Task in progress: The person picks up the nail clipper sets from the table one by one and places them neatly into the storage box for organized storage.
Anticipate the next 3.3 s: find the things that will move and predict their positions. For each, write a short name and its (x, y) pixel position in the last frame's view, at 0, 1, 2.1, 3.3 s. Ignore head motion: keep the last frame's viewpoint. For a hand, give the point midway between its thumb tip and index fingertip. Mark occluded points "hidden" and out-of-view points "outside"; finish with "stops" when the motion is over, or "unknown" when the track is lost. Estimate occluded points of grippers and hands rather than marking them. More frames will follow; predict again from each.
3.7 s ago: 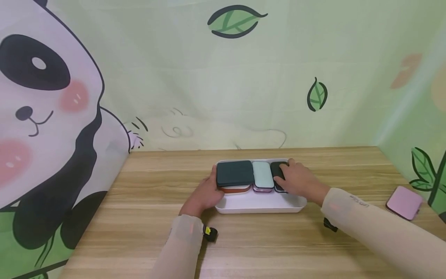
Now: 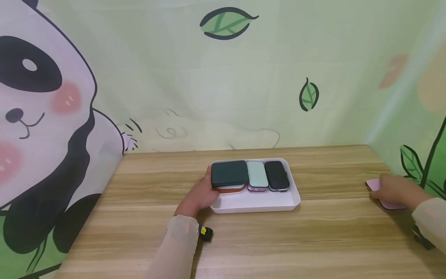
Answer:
pink nail clipper case: (383, 193) (322, 165) (274, 165) hidden
right hand: (364, 187) (309, 164) (266, 164) unknown

